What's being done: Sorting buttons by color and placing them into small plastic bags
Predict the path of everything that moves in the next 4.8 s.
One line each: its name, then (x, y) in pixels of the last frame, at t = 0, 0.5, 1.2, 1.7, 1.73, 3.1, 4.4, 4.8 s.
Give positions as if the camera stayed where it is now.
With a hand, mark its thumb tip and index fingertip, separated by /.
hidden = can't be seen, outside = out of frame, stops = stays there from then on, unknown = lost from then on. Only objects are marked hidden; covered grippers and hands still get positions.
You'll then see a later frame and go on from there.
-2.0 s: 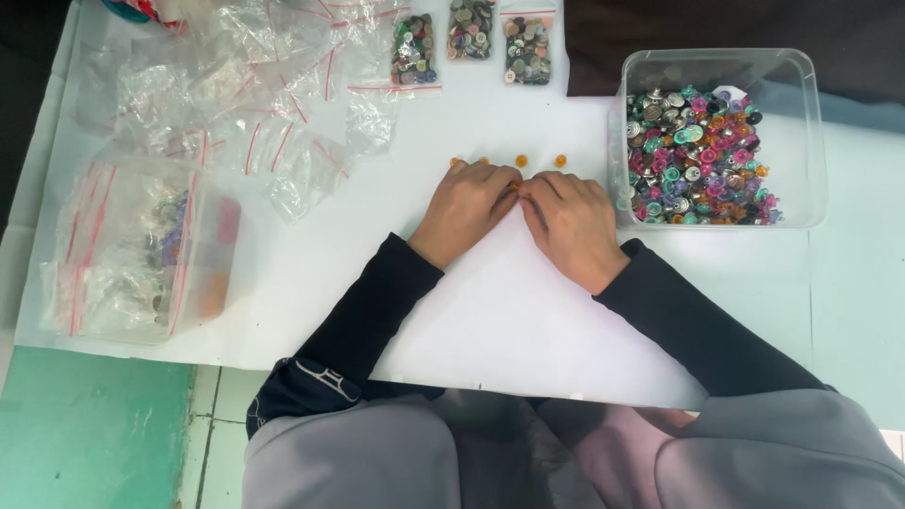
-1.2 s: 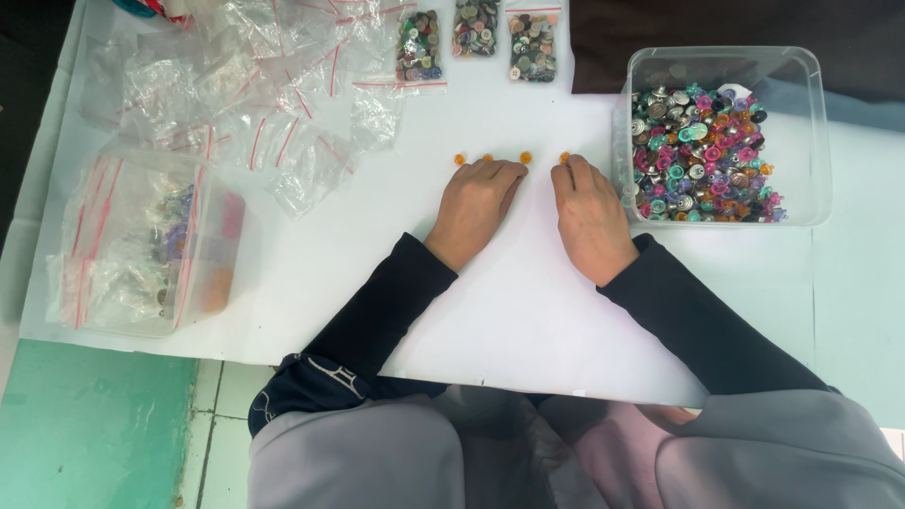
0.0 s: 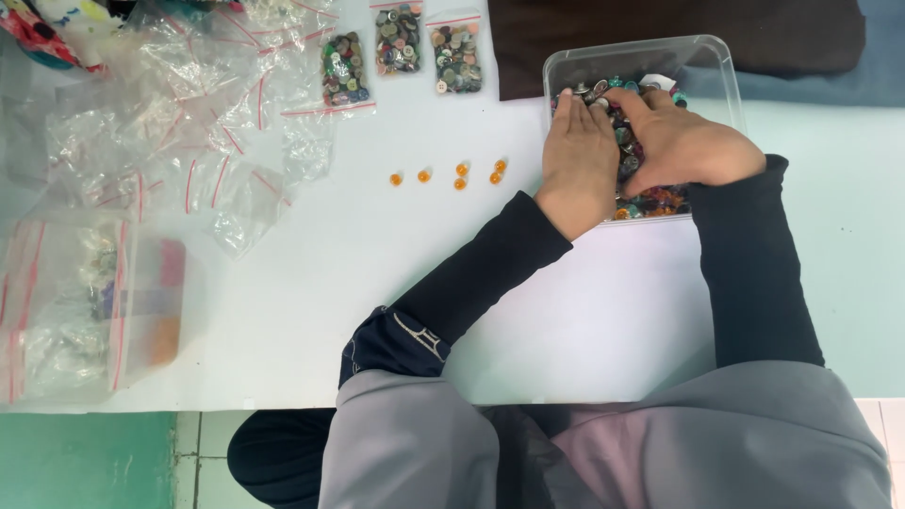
orange button: hidden hidden hidden hidden hidden hidden (475, 122) (410, 193)
left hand: (615, 200)/(595, 103) (585, 151)/(604, 125) (585, 131)/(601, 114) (575, 124)/(609, 102) (576, 125)/(609, 102) (625, 104)/(633, 75) (482, 129)/(483, 114) (411, 201)/(414, 183)
right hand: (629, 201)/(608, 95) (630, 178)/(616, 123) (616, 104)/(632, 140) (627, 115)/(610, 102) (629, 114)/(611, 101) (630, 85)/(636, 123) (545, 150)/(542, 138) (436, 238)/(438, 227)

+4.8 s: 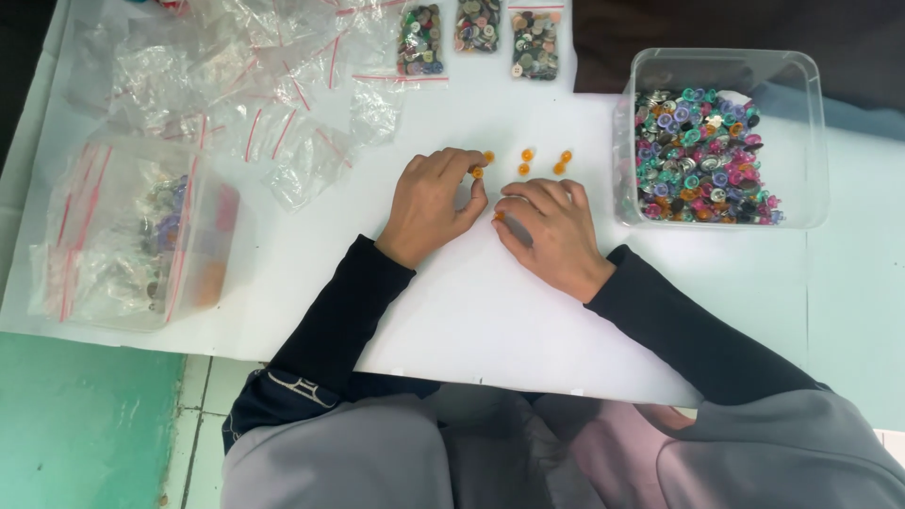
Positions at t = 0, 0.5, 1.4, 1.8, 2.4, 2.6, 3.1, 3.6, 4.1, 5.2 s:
orange button: (499, 216) (487, 174) (494, 168) (494, 168) (494, 168) (494, 168) (494, 168) (494, 168) hidden hidden
orange button: hidden hidden hidden hidden hidden hidden (751, 141) (439, 160) hidden (403, 162)
left hand: (478, 180)/(486, 162) (455, 182)/(460, 164) (478, 189)/(482, 141) (629, 204)/(630, 191) (683, 200)/(677, 188) (687, 186)/(683, 182) (725, 153)/(741, 126) (446, 167)/(437, 146) (416, 168)/(420, 161) (389, 146)/(392, 135)
right hand: (497, 220)/(501, 209) (485, 177)/(492, 166) (497, 219)/(498, 201) (720, 169)/(711, 151) (704, 199)/(694, 192) (703, 193)/(695, 187) (742, 142)/(751, 127) (498, 229)/(493, 227) (432, 172)/(432, 168) (427, 166)/(416, 150)

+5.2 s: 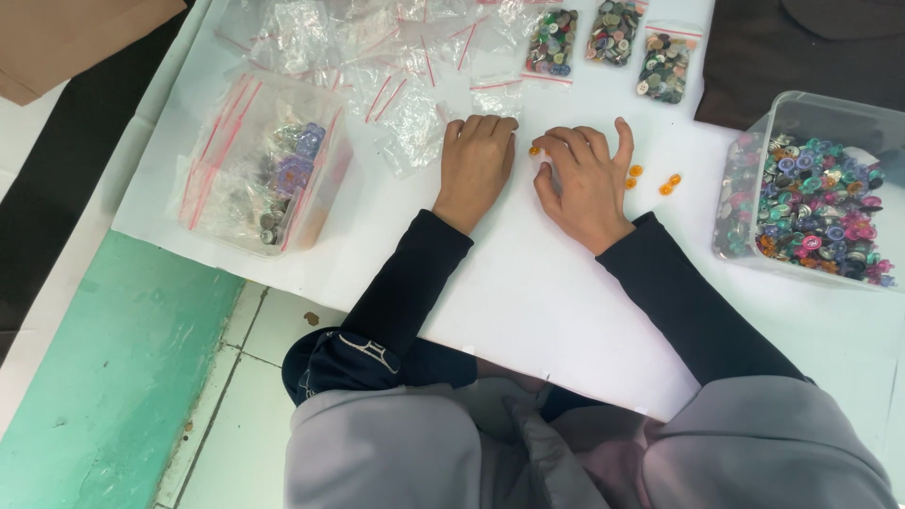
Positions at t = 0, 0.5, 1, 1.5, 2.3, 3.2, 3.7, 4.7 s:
small clear zip bag: (496, 103) (602, 119) (568, 120) (563, 144) (543, 182) (528, 183) (525, 187) (521, 192)
left hand: (508, 135)/(513, 125) (552, 153)/(563, 152) (518, 126)/(524, 122) (479, 104)/(529, 115) (531, 148)/(556, 163) (530, 133)/(566, 140) (534, 142)/(567, 145) (535, 129)/(561, 157)
right hand: (544, 161)/(537, 143) (606, 138)/(658, 86) (608, 124)/(611, 126) (619, 142)/(590, 131) (551, 172)/(567, 157) (544, 163)/(560, 148) (542, 160)/(560, 143) (541, 160)/(551, 162)

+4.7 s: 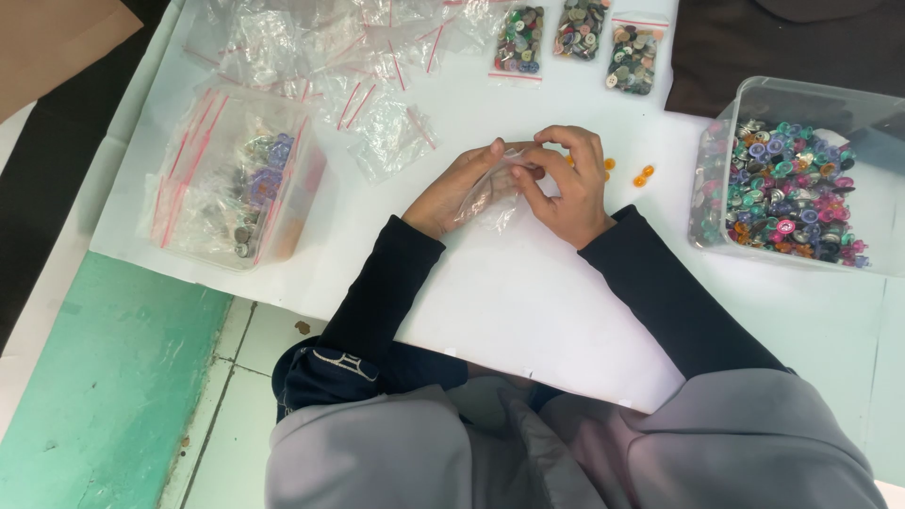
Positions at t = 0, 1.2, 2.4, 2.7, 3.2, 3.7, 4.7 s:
small clear zip bag: (498, 195) (503, 206) (494, 192) (497, 184) (469, 150) (482, 162) (498, 183)
orange button: (523, 152) (523, 152) hidden hidden hidden hidden (504, 213)
left hand: (505, 133)/(534, 158) (510, 145)/(540, 171) (508, 153)/(526, 178) (504, 127)/(524, 147) (440, 103)/(484, 103) (484, 123)/(507, 122) (500, 126)/(517, 143)
right hand: (515, 162)/(525, 163) (535, 175)/(525, 176) (524, 178)/(524, 179) (556, 166)/(548, 151) (513, 166)/(496, 154) (553, 130)/(547, 116) (524, 159)/(515, 156)

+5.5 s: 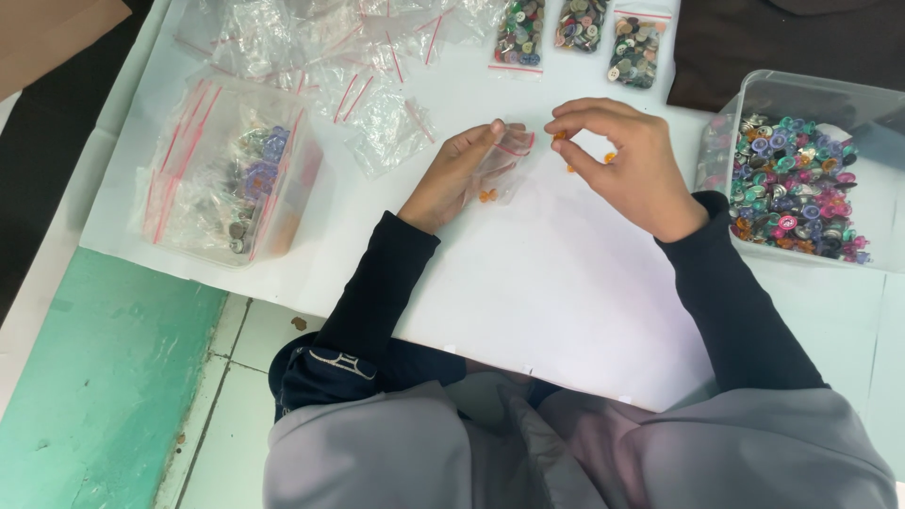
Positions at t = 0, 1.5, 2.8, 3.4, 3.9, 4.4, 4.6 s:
small clear zip bag: (499, 167) (506, 161) (571, 130) (580, 142) (580, 143) (576, 138) (581, 145)
orange button: (653, 166) (653, 166) hidden hidden hidden hidden (656, 107)
orange button: (609, 168) (609, 168) (609, 168) (645, 129) hidden hidden hidden
orange button: (644, 176) (644, 176) (644, 176) (644, 176) (644, 176) (651, 135) (654, 114)
left hand: (500, 117)/(522, 124) (496, 119)/(523, 129) (558, 79)/(587, 100) (582, 102)/(607, 116) (582, 101)/(608, 118) (575, 92)/(600, 110) (586, 107)/(611, 121)
right hand: (559, 143)/(547, 130) (571, 172)/(566, 180) (605, 181)/(609, 144) (637, 134)/(638, 131) (648, 138)/(654, 107) (631, 174)/(617, 172) (647, 120)/(649, 112)

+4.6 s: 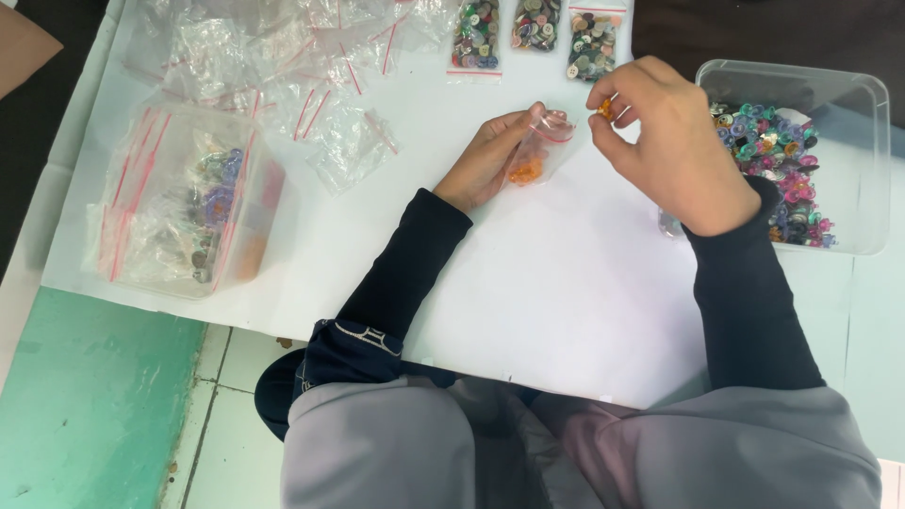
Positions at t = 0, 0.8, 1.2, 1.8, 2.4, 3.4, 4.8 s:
small clear zip bag: (537, 147) (524, 123) (553, 97) (553, 99) (564, 119) (566, 105) (568, 107)
left hand: (538, 109)/(565, 120) (502, 87)/(547, 87) (503, 89)/(532, 82) (535, 126)/(538, 108) (546, 137)/(554, 120) (542, 125)/(549, 106) (545, 151)/(543, 125)
right hand: (596, 119)/(597, 112) (523, 154)/(535, 118) (555, 111)/(556, 108) (554, 129)/(549, 111) (548, 144)/(538, 120) (550, 133)/(547, 110) (547, 142)/(549, 113)

